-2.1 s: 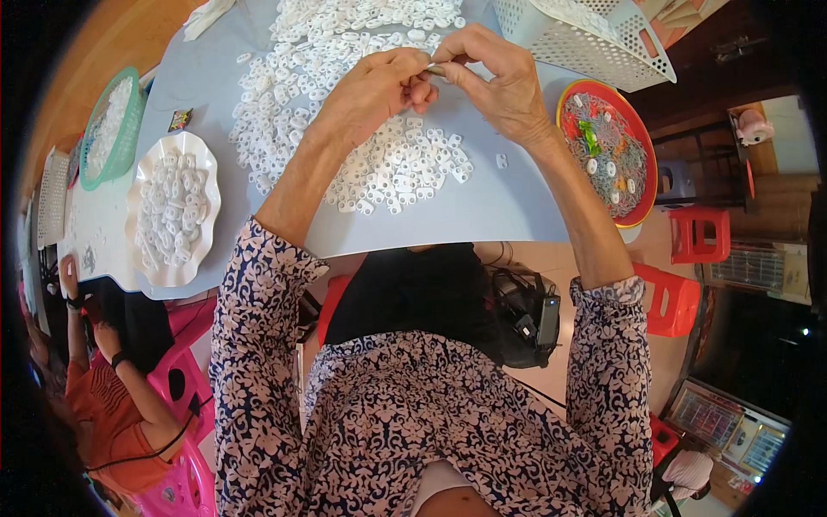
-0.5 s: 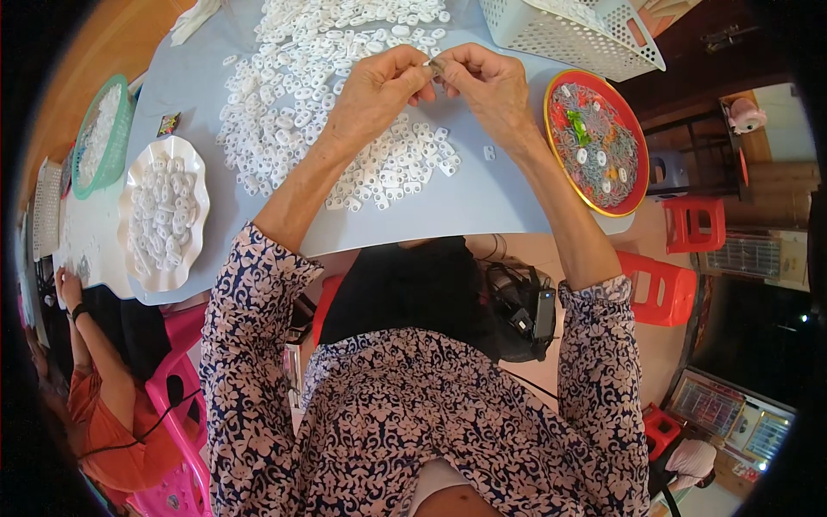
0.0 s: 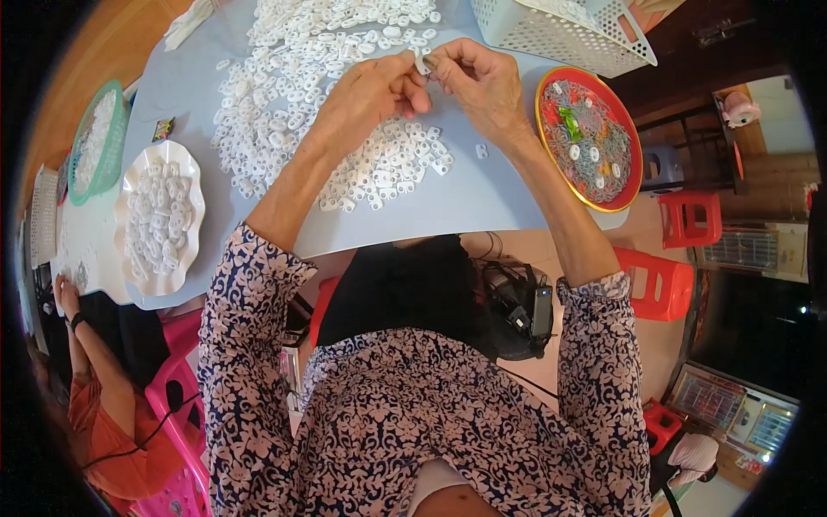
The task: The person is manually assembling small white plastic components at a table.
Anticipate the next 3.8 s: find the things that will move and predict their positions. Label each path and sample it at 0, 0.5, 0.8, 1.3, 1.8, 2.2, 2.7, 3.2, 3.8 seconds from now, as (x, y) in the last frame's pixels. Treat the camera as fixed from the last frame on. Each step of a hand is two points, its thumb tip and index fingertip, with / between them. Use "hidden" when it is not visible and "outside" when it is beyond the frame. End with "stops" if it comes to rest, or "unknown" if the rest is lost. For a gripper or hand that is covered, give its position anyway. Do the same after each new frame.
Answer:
left hand: (410, 63)/(422, 83) (409, 64)/(421, 76) (408, 67)/(420, 75) (393, 58)/(404, 72) (400, 64)/(411, 79) stops
right hand: (430, 63)/(430, 68) (430, 64)/(426, 67) (437, 58)/(439, 70) (466, 89)/(464, 83) (471, 92)/(471, 92) (467, 101)/(468, 94) (454, 134)/(453, 130) (453, 135)/(453, 131) (454, 137)/(460, 134)

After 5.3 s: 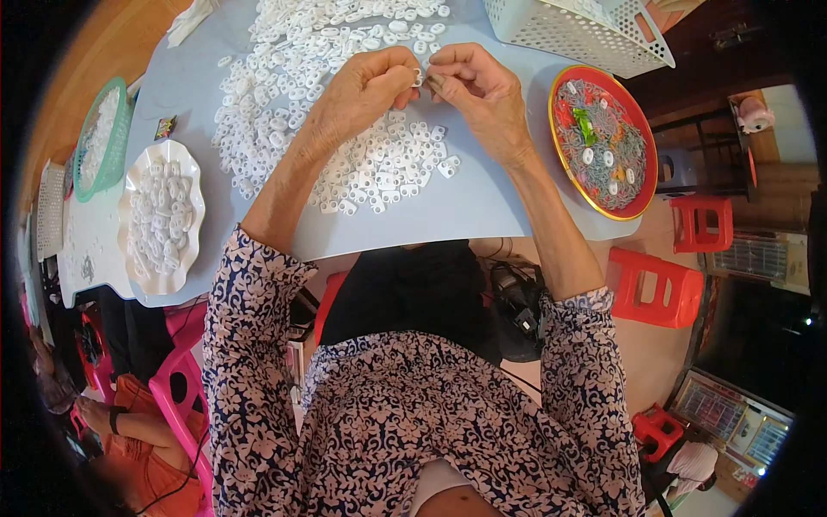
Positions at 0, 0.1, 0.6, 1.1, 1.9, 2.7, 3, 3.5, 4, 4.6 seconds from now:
small white plastic buckle piece: (417, 78) (419, 79) (426, 83) (428, 73) (425, 66) (427, 63) (429, 63) (429, 65) hidden hidden
left hand: (409, 71)/(412, 92) (409, 71)/(412, 93) (415, 78)/(412, 100) (420, 73)/(423, 89) (421, 75)/(431, 80) (425, 74)/(436, 78) (424, 71)/(436, 77) (427, 71)/(434, 81) (419, 77)/(421, 74) (445, 82)/(448, 74)
right hand: (437, 81)/(433, 63) (436, 80)/(432, 64) (444, 82)/(434, 69) (444, 70)/(439, 69) (449, 62)/(442, 67) (453, 60)/(444, 69) (450, 65)/(441, 70) (443, 68)/(437, 72) (485, 44)/(478, 45) (501, 44)/(497, 45)

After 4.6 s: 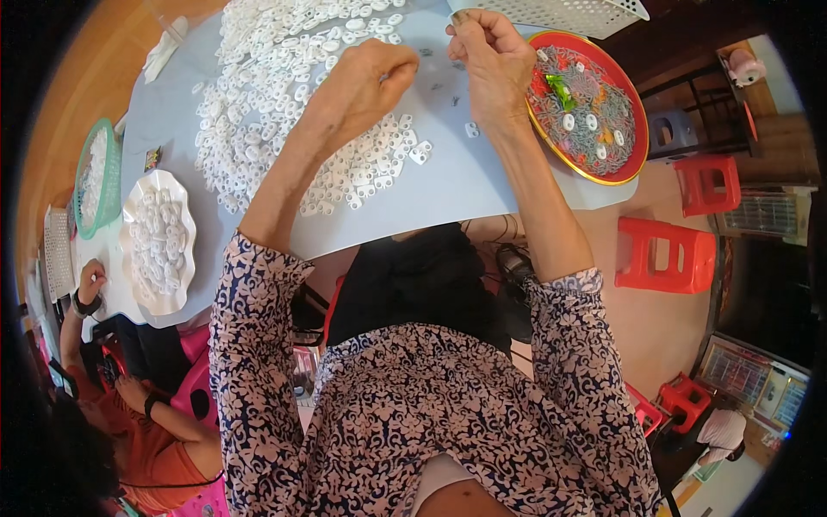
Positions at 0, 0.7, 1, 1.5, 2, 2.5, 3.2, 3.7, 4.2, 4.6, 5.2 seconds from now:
white plastic plate with metal studs: hidden hidden hidden (407, 52) (411, 50) (400, 57) (394, 69) (395, 73) (400, 61) stops
left hand: (407, 71)/(410, 61) (380, 53)/(381, 48) (392, 60)/(385, 56) (385, 68)/(393, 55) (393, 69)/(400, 49) (385, 57)/(393, 50) (371, 49)/(380, 46) (375, 51)/(386, 47) (383, 49)/(393, 70) (379, 50)/(388, 77) (378, 60)/(375, 85)
right hand: (456, 23)/(454, 24) (452, 28)/(450, 30) (438, 33)/(436, 35) (418, 47)/(409, 51) (419, 43)/(410, 47) (414, 49)/(404, 51) (404, 65)/(396, 53) (406, 69)/(396, 53) (411, 62)/(402, 45) (398, 77)/(393, 48) (404, 80)/(391, 52)

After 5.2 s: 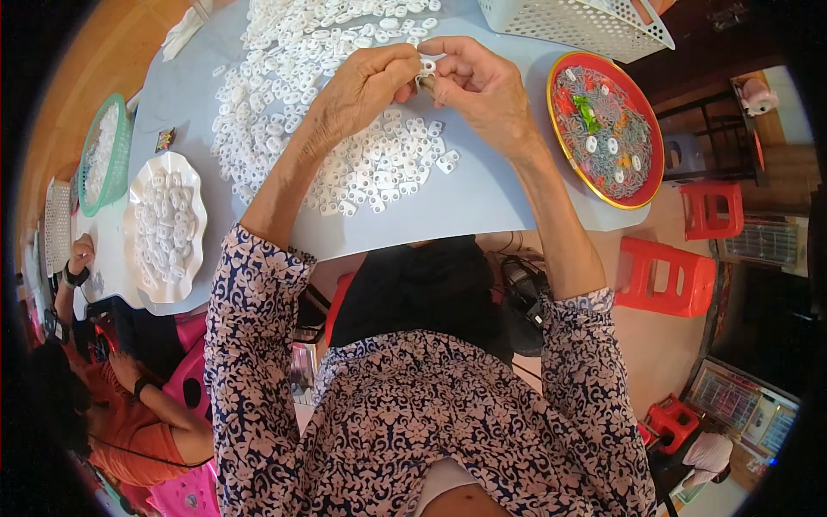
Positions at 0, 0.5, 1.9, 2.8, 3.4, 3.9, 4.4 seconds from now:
left hand: (410, 62)/(403, 87) (413, 58)/(412, 86) (420, 68)/(414, 89) (392, 43)/(406, 55) (407, 53)/(414, 64) (390, 40)/(397, 54) (373, 29)/(382, 46)
right hand: (434, 84)/(423, 55) (424, 84)/(423, 56) (440, 62)/(430, 61) (481, 91)/(478, 88) (477, 88)/(466, 75) (474, 79)/(474, 72) (459, 77)/(464, 71)

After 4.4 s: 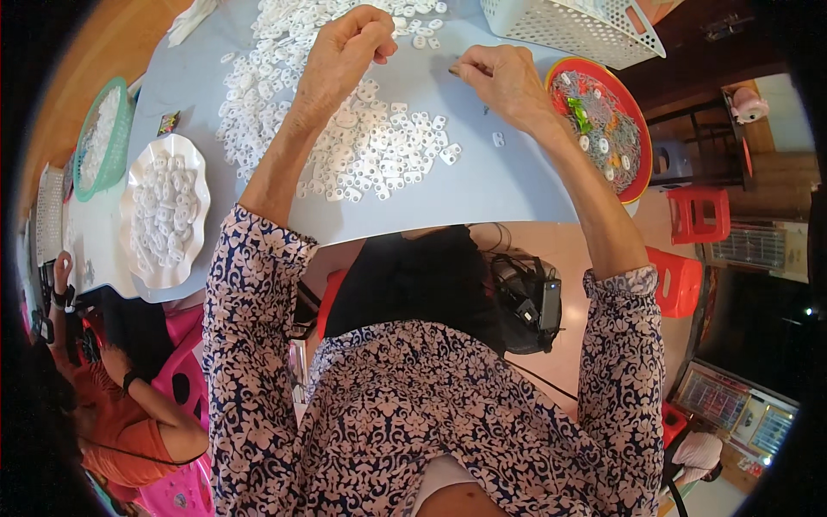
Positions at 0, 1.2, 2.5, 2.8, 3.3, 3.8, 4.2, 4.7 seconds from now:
left hand: (383, 23)/(390, 40) (396, 114)/(398, 107) (394, 55)/(399, 65) (395, 54)/(400, 64) (402, 59)/(405, 66) (396, 52)/(406, 65) (405, 57)/(416, 63) (409, 59)/(416, 73)
right hand: (459, 72)/(464, 67) (414, 60)/(414, 58) (418, 70)/(418, 67) (418, 69)/(418, 67) (420, 69)/(420, 68) (428, 65)/(416, 54) (420, 63)/(414, 53) (429, 52)/(421, 58)

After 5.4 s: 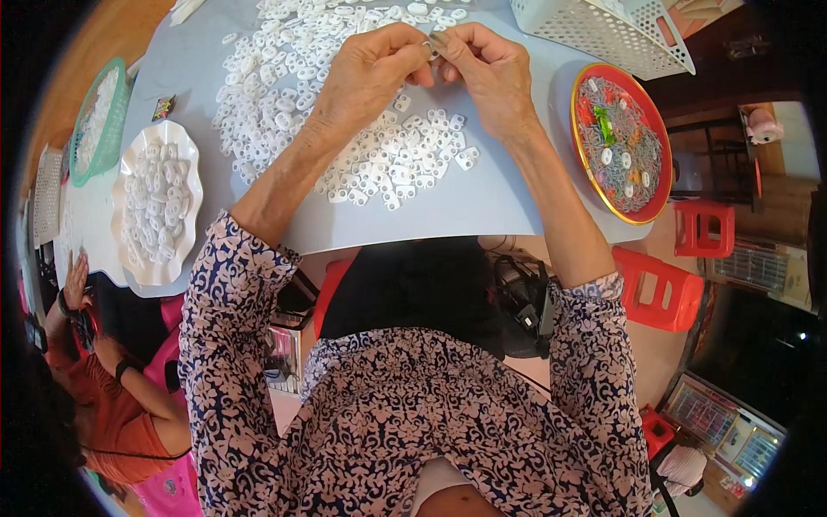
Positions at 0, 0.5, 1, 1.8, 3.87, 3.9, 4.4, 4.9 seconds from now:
small white plastic shell: (430, 50) (429, 51) (433, 53) (474, 41) (429, 64) stops
left hand: (423, 51)/(434, 63) (420, 52)/(429, 62) (422, 58)/(427, 69) (386, 26)/(394, 31) (404, 39)/(415, 48) (403, 38)/(415, 47) (401, 37)/(415, 47) (401, 33)/(413, 34)
right hand: (440, 39)/(435, 51) (435, 52)/(434, 53) (442, 45)/(438, 51) (477, 25)/(469, 28) (436, 58)/(434, 49) (436, 59)/(434, 49) (439, 58)/(435, 45) (438, 59)/(432, 41)

